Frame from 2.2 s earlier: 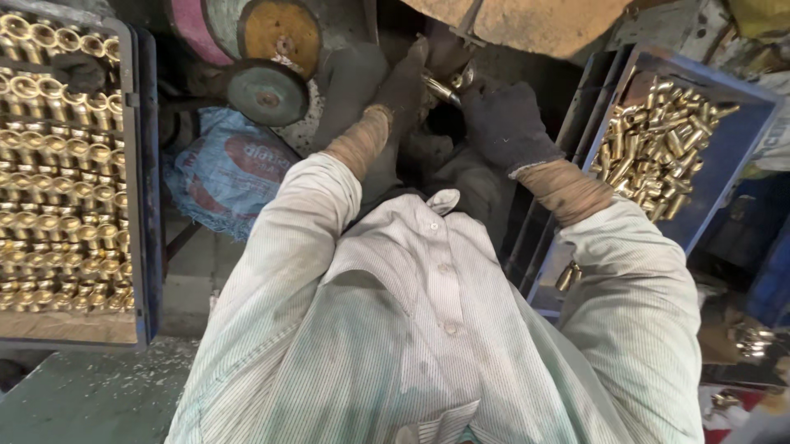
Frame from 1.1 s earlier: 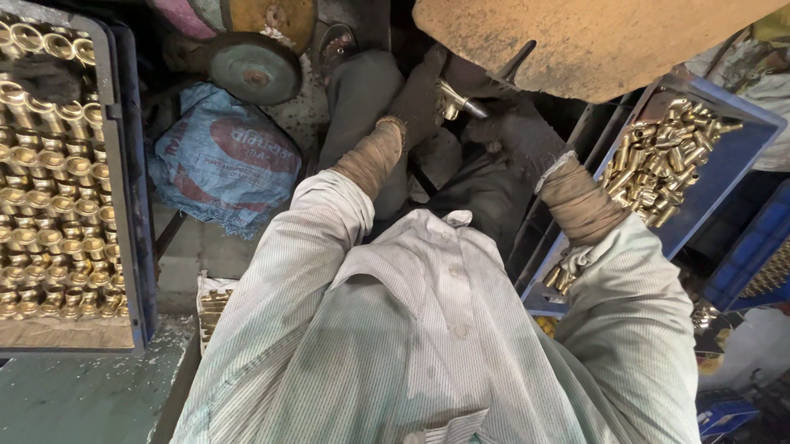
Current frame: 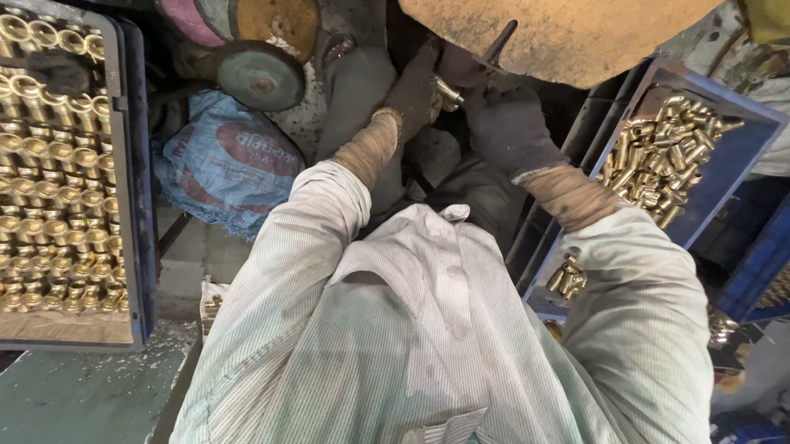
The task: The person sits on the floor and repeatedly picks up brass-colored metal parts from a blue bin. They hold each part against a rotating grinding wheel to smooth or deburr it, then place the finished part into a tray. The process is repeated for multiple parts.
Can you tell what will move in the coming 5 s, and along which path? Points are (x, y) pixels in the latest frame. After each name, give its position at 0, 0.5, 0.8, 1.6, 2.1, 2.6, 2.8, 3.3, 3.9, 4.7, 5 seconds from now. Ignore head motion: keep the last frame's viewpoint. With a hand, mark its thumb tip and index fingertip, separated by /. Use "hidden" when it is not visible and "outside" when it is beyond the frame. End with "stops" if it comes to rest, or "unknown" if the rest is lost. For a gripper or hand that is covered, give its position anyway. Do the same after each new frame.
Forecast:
brass tee fitting: (446, 92) (443, 97) (445, 97) (471, 126) (458, 87) (439, 92) (428, 95) (426, 90) (428, 100) (448, 96) (433, 94)
steel holding rod: (463, 101) (471, 106) (470, 104) (504, 139) (488, 94) (464, 95) (453, 93) (453, 88) (453, 94) (480, 102) (459, 94)
left hand: (432, 45)/(449, 87) (427, 48)/(448, 54) (432, 49)/(445, 68) (456, 110)/(460, 104) (440, 69)/(438, 54) (426, 82)/(429, 63) (410, 94)/(414, 74) (403, 86)/(409, 59) (407, 83)/(406, 60) (433, 72)/(438, 65) (416, 90)/(412, 63)
right hand: (480, 117)/(479, 82) (461, 134)/(464, 99) (464, 120)/(460, 91) (519, 148)/(513, 132) (495, 98)/(497, 82) (480, 90)/(478, 84) (472, 88)/(464, 88) (477, 79)/(471, 83) (476, 78)/(460, 89) (478, 109)/(484, 100) (475, 90)/(475, 82)

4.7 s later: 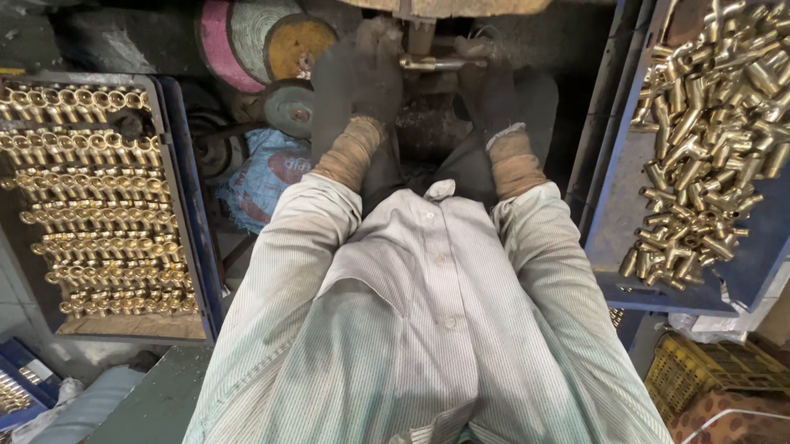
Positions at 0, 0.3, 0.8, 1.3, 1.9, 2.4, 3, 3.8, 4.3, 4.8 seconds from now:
brass tee fitting: (417, 64) (415, 68) (407, 70) (405, 87) (439, 128) (451, 126) (405, 58) (417, 67) (416, 73) (401, 95)
steel holding rod: (457, 63) (443, 62) (431, 61) (448, 85) (443, 197) (443, 196) (435, 74) (441, 65) (445, 70) (428, 141)
left hand: (390, 42)/(396, 34) (396, 68)/(386, 42) (387, 64)/(386, 49) (387, 73)/(389, 44) (450, 79)/(453, 67) (458, 86)/(457, 77) (381, 20)/(405, 53) (394, 28)/(413, 46) (404, 46)/(407, 51) (396, 63)/(405, 56)
right hand: (457, 71)/(461, 59) (459, 54)/(458, 46) (451, 41)/(443, 46) (468, 75)/(458, 73) (424, 221)/(436, 196) (419, 219)/(432, 193) (443, 89)/(444, 74) (457, 73)/(453, 61) (470, 91)/(456, 60) (421, 155)/(431, 111)

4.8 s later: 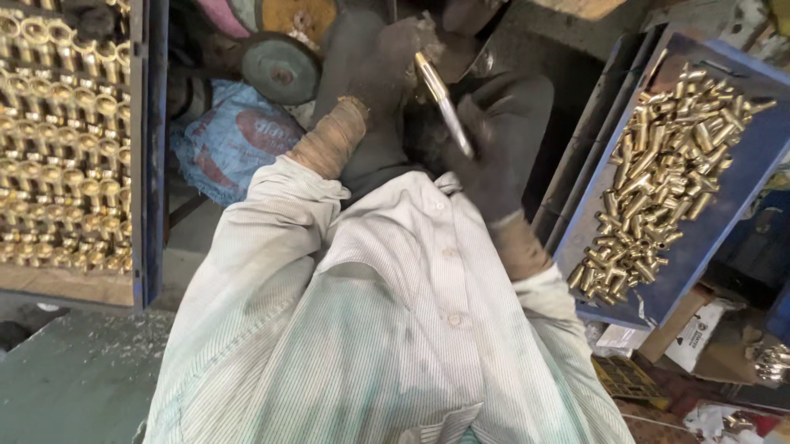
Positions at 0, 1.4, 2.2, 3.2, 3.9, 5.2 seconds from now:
brass tee fitting: (431, 79) (424, 45) (425, 45) (431, 67) (439, 62) (463, 114)
steel holding rod: (457, 128) (463, 65) (454, 57) (463, 76) (472, 69) (449, 170)
left hand: (427, 47)/(433, 44) (405, 23)/(410, 15) (404, 15)/outside (411, 43)/(412, 29) (424, 35)/(434, 18) (487, 78)/(505, 64)
right hand: (447, 140)/(466, 99) (472, 74)/(486, 61) (469, 60)/(463, 59) (475, 89)/(478, 81) (482, 83)/(485, 62) (424, 204)/(432, 161)

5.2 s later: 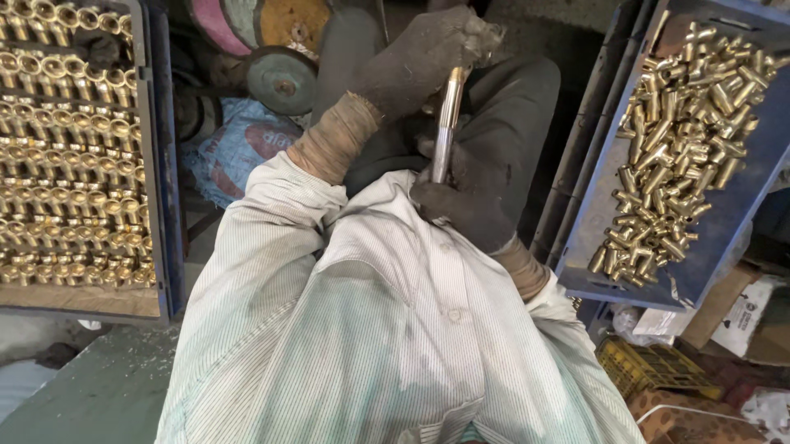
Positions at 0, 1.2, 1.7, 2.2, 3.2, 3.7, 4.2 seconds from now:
brass tee fitting: (452, 96) (418, 40) (424, 47) (418, 46) (415, 84) (440, 96) (448, 95)
steel holding rod: (442, 154) (444, 62) (449, 55) (443, 53) (426, 131) (430, 156) (440, 157)
left hand: (474, 57)/(491, 41) (410, 25)/outside (424, 29)/(423, 28) (419, 25)/(415, 31) (422, 50)/(432, 48) (453, 57)/(467, 42) (446, 64)/(461, 47)
right hand: (418, 190)/(425, 147) (445, 67)/(447, 49) (474, 78)/(462, 55) (468, 69)/(457, 50) (422, 158)/(409, 134) (405, 189)/(415, 171) (414, 180)/(431, 155)

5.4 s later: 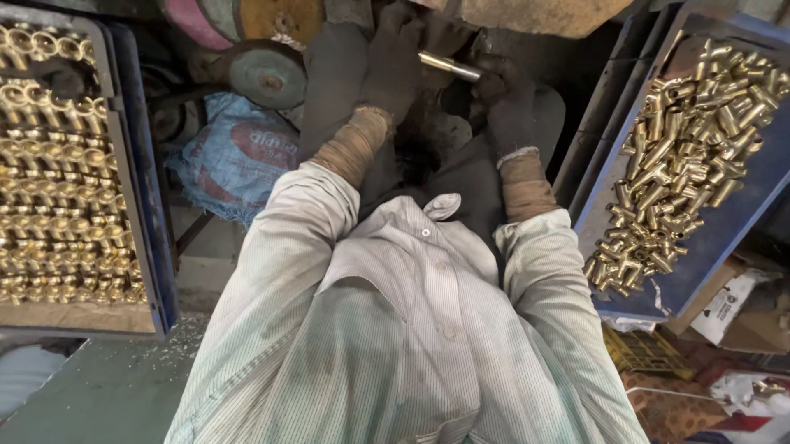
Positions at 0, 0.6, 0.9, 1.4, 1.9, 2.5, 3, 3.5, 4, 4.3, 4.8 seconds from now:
brass tee fitting: (436, 62) (434, 60) (428, 58) (429, 60) (434, 57) (439, 108) (470, 145) (459, 157) (488, 204) (616, 218) (558, 243)
steel holding rod: (468, 74) (469, 67) (464, 66) (466, 66) (470, 59) (451, 139) (445, 186) (429, 182) (432, 190) (431, 178) (432, 171)
left hand: (411, 42)/(417, 22) (416, 33)/(421, 11) (408, 52)/(411, 19) (411, 44)/(414, 14) (411, 46)/(417, 12) (407, 32)/(433, 22) (428, 180)/(436, 169) (447, 199)/(423, 191) (438, 198)/(429, 186) (436, 185)/(418, 177) (441, 178)/(428, 169)
right hand: (485, 73)/(480, 67) (486, 75)/(476, 64) (483, 80)/(477, 55) (480, 83)/(481, 61) (495, 43)/(482, 58) (460, 155)/(442, 147) (425, 223)/(424, 189) (460, 200)/(464, 187) (488, 190)/(488, 182) (605, 216)/(608, 209) (560, 242)/(561, 233)

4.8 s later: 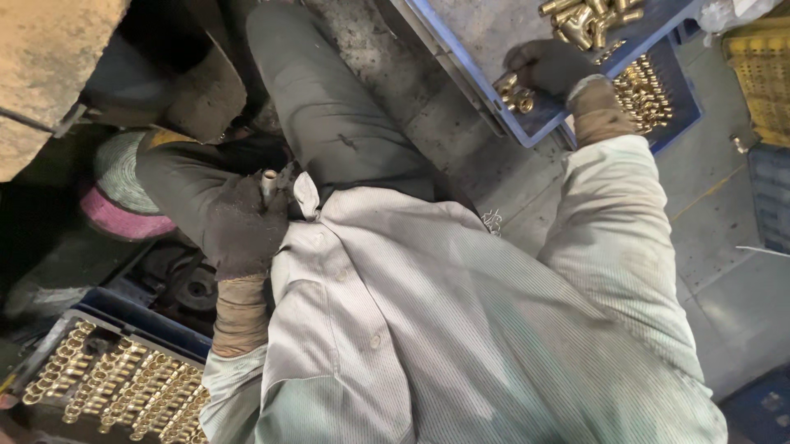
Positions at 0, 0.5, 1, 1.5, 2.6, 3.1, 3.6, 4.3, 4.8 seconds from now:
brass tee fitting: (509, 86) (501, 99) (503, 102) (505, 106) (520, 107) hidden hidden hidden hidden
steel holding rod: (268, 186) (264, 186) (266, 182) (261, 184) (273, 155) (218, 198) (213, 206) (251, 166) (289, 127)
left hand: (280, 183)/(266, 187) (285, 184)/(262, 190) (282, 181)/(264, 188) (277, 185)/(259, 192) (307, 168)/(294, 165) (227, 183)/(219, 167) (216, 195)/(211, 191) (234, 162)/(223, 156) (255, 167)/(267, 152)
right hand: (521, 78)/(514, 68) (512, 94)/(505, 83) (489, 81)/(507, 73) (503, 114)/(507, 79) (405, 128)/(400, 104) outside outside (349, 37)/(343, 14) (310, 168)/(294, 154)

